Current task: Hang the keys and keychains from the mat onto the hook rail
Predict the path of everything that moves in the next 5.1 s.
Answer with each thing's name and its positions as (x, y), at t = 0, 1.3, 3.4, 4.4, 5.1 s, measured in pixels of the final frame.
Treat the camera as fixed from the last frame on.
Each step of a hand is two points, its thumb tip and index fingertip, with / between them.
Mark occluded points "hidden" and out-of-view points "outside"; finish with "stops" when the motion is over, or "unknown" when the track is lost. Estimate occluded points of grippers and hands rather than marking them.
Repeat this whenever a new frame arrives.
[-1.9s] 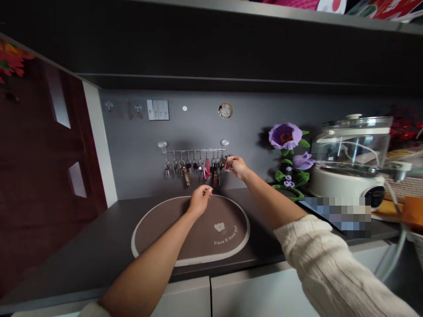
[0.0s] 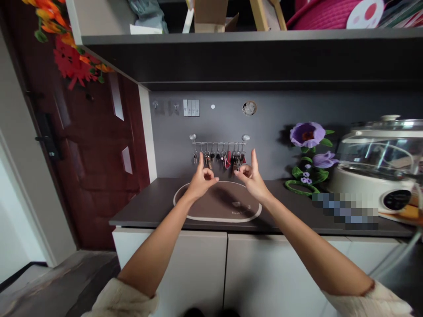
silver key set: (194, 159) (199, 154) hidden (198, 187) (198, 187)
keys with long brown fob: (210, 162) (212, 162) (201, 197) stops
black-headed key set: hidden (213, 155) (206, 192) stops
black-headed key set: (218, 157) (218, 157) (218, 158) (211, 187) (212, 191)
bunch of red, pink and black keychains: (231, 160) (229, 161) (232, 190) stops
left hand: (218, 179)/(201, 155) (211, 154)/(206, 153) (206, 184)/(203, 183) (196, 178)/(194, 182) (185, 157)/(185, 174)
right hand: (237, 172)/(253, 152) (230, 155)/(237, 154) (218, 164)/(225, 163) (212, 185)/(218, 188) (233, 156)/(234, 171)

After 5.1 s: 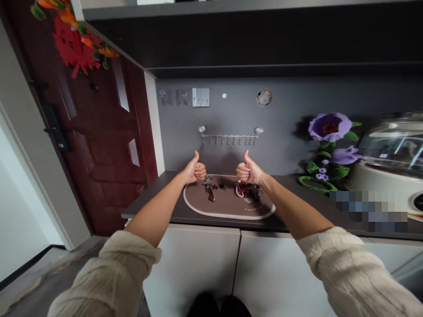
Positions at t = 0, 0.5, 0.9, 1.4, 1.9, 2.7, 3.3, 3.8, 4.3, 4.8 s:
silver key set: (208, 183) (208, 183) (208, 183) (208, 181) (208, 179) (208, 168) (205, 155) (204, 153) stops
left hand: (196, 150)/(195, 168) (207, 158)/(204, 163) (205, 172)/(205, 171) (206, 177)/(207, 176) (206, 175)/(208, 175) (207, 164)/(208, 165) (202, 157)/(203, 158) (200, 158)/(202, 159) (199, 159)/(201, 160) (203, 164)/(204, 164)
right hand: (247, 150)/(248, 167) (223, 154)/(225, 163) (215, 172)/(213, 172) (211, 177)/(211, 177) (212, 175)/(212, 176) (210, 163)/(211, 164) (208, 151)/(208, 153) unknown

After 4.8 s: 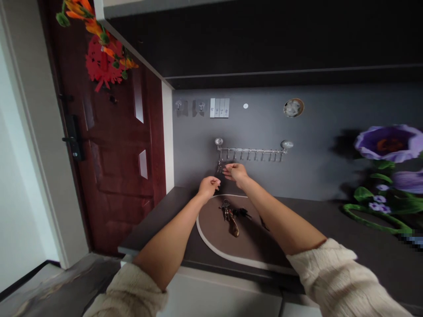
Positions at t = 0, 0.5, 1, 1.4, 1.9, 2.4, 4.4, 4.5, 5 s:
small silver key set: hidden (224, 208) (225, 205) (225, 198) (226, 194) (229, 187) hidden hidden (228, 166)
left hand: (219, 182)/(221, 183) (223, 199)/(224, 199) (224, 200)/(224, 203) (224, 192)/(225, 193) (227, 186)/(226, 187) (224, 183)/(224, 184) (222, 184)/(223, 185) (223, 184)/(224, 185) (229, 198)/(227, 198)
right hand: (227, 167)/(226, 167) (230, 200)/(229, 201) (229, 203)/(228, 205) (228, 195)/(228, 196) (228, 189)/(229, 190) (231, 182)/(233, 185) unknown

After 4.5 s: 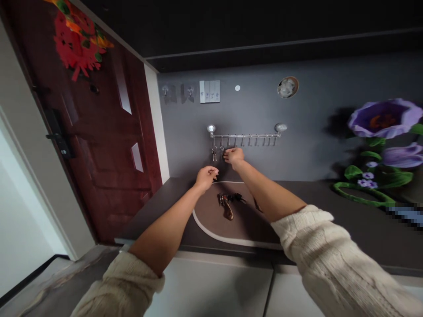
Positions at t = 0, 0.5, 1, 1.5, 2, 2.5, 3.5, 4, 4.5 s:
keys with long brown fob: (227, 209) (227, 209) (226, 207) (224, 204) (221, 196) (223, 192) (237, 166) (231, 159) (230, 161)
left hand: (218, 171)/(218, 172) (224, 184)/(223, 185) (224, 194)/(221, 195) (221, 191)/(221, 189) (222, 183)/(222, 179) (224, 179)/(222, 175) (223, 172)/(222, 171) stops

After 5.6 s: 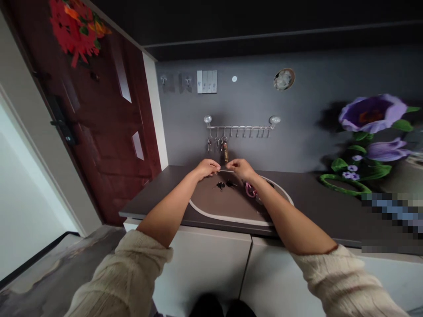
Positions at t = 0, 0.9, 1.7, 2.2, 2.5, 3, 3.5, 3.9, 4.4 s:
black-headed key set: (221, 185) (220, 183) (223, 172) (226, 171) (229, 166) (235, 146) (232, 141) stops
left hand: (220, 169)/(220, 168) (222, 178)/(221, 179) (223, 167)/(222, 168) (226, 165)/(226, 166) (230, 160)/(229, 160) (226, 159)/(226, 160) (225, 159)/(226, 160) (225, 158)/(226, 159) (226, 166)/(226, 166)
right hand: (227, 166)/(227, 167) (225, 181)/(224, 183) (226, 169)/(226, 171) (227, 167)/(228, 170) (231, 162)/(231, 163) (236, 142)/(236, 144) (234, 136)/(233, 138) (232, 139)/(231, 140) (233, 151)/(232, 151)

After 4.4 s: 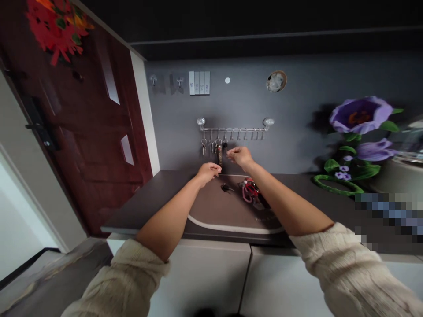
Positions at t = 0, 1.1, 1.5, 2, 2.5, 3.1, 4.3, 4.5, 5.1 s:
black-headed key set: (225, 188) (225, 187) (225, 183) (225, 176) (227, 174) (235, 152) (233, 146) stops
left hand: (221, 170)/(222, 170) (226, 185)/(226, 185) (227, 179)/(226, 179) (225, 172)/(224, 171) (227, 169)/(226, 169) (228, 170)/(226, 170) (228, 169)/(226, 170) (227, 170)/(226, 171) (232, 174)/(230, 173)
right hand: (228, 154)/(227, 154) (229, 184)/(227, 186) (228, 177)/(228, 178) (228, 173)/(228, 174) (229, 170)/(230, 172) (238, 147)/(239, 149) (236, 142)/(235, 144) unknown

